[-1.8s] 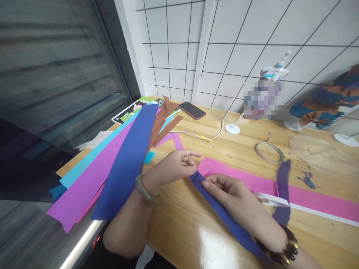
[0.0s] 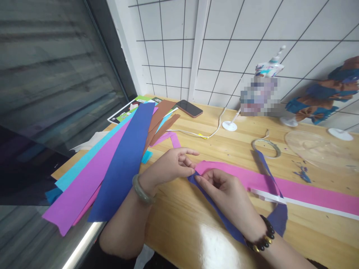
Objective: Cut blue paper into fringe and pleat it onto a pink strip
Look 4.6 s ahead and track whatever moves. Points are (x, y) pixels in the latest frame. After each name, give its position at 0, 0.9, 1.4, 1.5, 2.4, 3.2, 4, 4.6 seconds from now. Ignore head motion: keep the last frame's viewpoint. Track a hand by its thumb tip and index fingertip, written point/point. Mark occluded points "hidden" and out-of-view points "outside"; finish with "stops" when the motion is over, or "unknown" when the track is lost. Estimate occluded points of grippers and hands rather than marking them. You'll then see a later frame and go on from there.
narrow dark blue paper strip: (239, 237) (278, 223) (277, 220) (278, 220) (278, 219) (281, 216) (280, 217) (278, 218)
pink paper strip with white tape: (283, 190) (284, 191) (276, 187) (276, 187) (276, 187) (273, 187) (271, 185) (269, 184)
right hand: (198, 177)/(204, 188) (200, 175)/(203, 184) (201, 176)/(201, 182) (202, 176)/(202, 182) (199, 178)/(198, 183) (201, 178)/(202, 185) (199, 183)/(198, 188) (199, 178)/(197, 181)

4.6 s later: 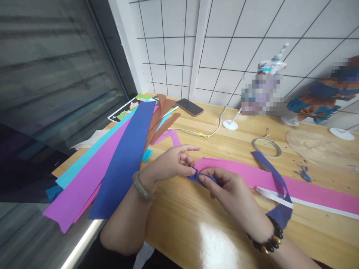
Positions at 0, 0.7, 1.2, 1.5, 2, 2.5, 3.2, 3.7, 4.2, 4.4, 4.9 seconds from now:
narrow dark blue paper strip: (279, 217) (280, 217) (280, 217) (280, 217) (281, 218) (237, 213) (264, 229) stops
left hand: (197, 173)/(200, 148) (199, 171)/(201, 150) (203, 175)/(202, 147) (202, 171)/(203, 151) (196, 167)/(200, 150) (197, 167)/(198, 146) (196, 167)/(200, 149) (199, 157)/(193, 142) (201, 155)/(196, 170) (204, 173)/(199, 171) (198, 168)/(195, 169)
right hand: (200, 176)/(197, 180) (202, 174)/(202, 180) (202, 173)/(203, 180) (201, 173)/(207, 179) (201, 176)/(202, 173) (227, 185)/(227, 174) (199, 174)/(199, 180) (201, 171)/(197, 172) (201, 173)/(199, 176) (201, 174)/(200, 179) (191, 189)/(187, 182)

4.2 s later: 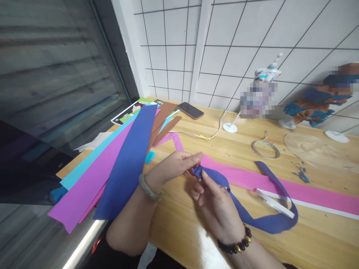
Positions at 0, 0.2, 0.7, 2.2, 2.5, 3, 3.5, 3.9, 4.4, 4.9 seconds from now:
narrow dark blue paper strip: (264, 223) (264, 223) (264, 224) (233, 208) (292, 226) (267, 219) (267, 221) (266, 223) (269, 225) (275, 223)
pink paper strip with white tape: (269, 184) (271, 185) (272, 185) (281, 186) (282, 185) (279, 184) (280, 188) (281, 188) stops
left hand: (204, 156)/(199, 171) (206, 173)/(201, 171) (200, 169)/(197, 169) (201, 170)/(196, 168) (202, 172)/(197, 171) (202, 172)/(198, 169) (202, 174)/(196, 171) (203, 175)/(200, 173) (202, 175)/(197, 172) (205, 179)/(201, 172)
right hand: (204, 173)/(202, 176) (203, 174)/(202, 179) (194, 188)/(190, 183) (237, 215)/(231, 212) (219, 191)/(214, 184) (207, 192)/(201, 198) (205, 194)/(201, 185) (204, 189)/(197, 180) (208, 190)/(200, 183) (209, 185)/(203, 179)

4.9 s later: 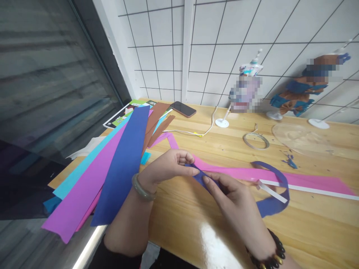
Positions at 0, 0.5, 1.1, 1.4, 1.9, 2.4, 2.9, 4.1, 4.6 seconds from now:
narrow dark blue paper strip: (265, 208) (265, 208) (265, 209) (265, 206) (266, 206) (265, 203) (263, 204) (262, 202) (264, 198)
left hand: (199, 173)/(195, 168) (199, 166)/(193, 165) (199, 164)/(194, 159) (197, 161)/(193, 159) (197, 160)/(192, 159) (198, 159)/(194, 152) (200, 163)/(195, 153) (202, 161)/(198, 152) (203, 161)/(198, 150)
right hand: (204, 179)/(198, 175) (205, 177)/(200, 172) (206, 173)/(201, 173) (206, 171)/(200, 170) stops

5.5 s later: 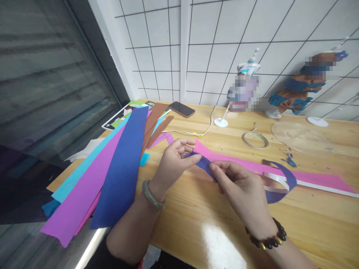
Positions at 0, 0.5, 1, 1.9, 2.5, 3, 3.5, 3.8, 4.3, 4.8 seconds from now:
narrow dark blue paper strip: (271, 197) (267, 193) (268, 193) (251, 194) (230, 192) (275, 197) (271, 195) (270, 196) stops
pink paper strip with white tape: (271, 170) (270, 170) (270, 168) (286, 167) (274, 166) (272, 167) stops
left hand: (202, 156)/(196, 145) (202, 156)/(196, 146) (203, 155)/(197, 145) (203, 158)/(200, 150) stops
right hand: (212, 167)/(210, 171) (207, 170)/(203, 166) (211, 168)/(206, 163) (216, 140)/(213, 142) (215, 166)/(215, 176) (211, 166)/(207, 163) (209, 168)/(203, 164) (208, 167)/(203, 163) (208, 165)/(203, 164) (208, 164)/(205, 165)

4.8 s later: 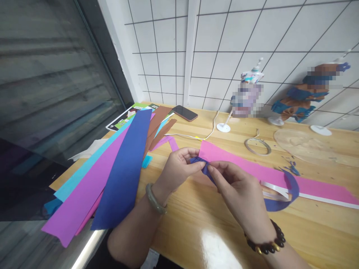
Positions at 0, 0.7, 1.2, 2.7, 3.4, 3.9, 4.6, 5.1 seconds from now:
narrow dark blue paper strip: (271, 205) (271, 204) (271, 204) (282, 208) (259, 213) (250, 215) (251, 222) (252, 222)
pink paper strip with white tape: (275, 176) (276, 177) (276, 177) (278, 180) (306, 188) (308, 188) (307, 189) (285, 183)
left hand: (207, 164)/(206, 155) (208, 165)/(207, 156) (209, 166)/(209, 157) (203, 158)/(203, 162) (211, 174)/(209, 167) (208, 167)/(206, 159) (212, 168)/(207, 163) (213, 166)/(210, 166)
right hand: (211, 169)/(208, 169) (212, 167)/(212, 169) (210, 167)/(212, 169) (218, 181)/(216, 177) (208, 158)/(203, 161) (218, 163)/(212, 152) (216, 162)/(213, 146) (216, 162)/(213, 146)

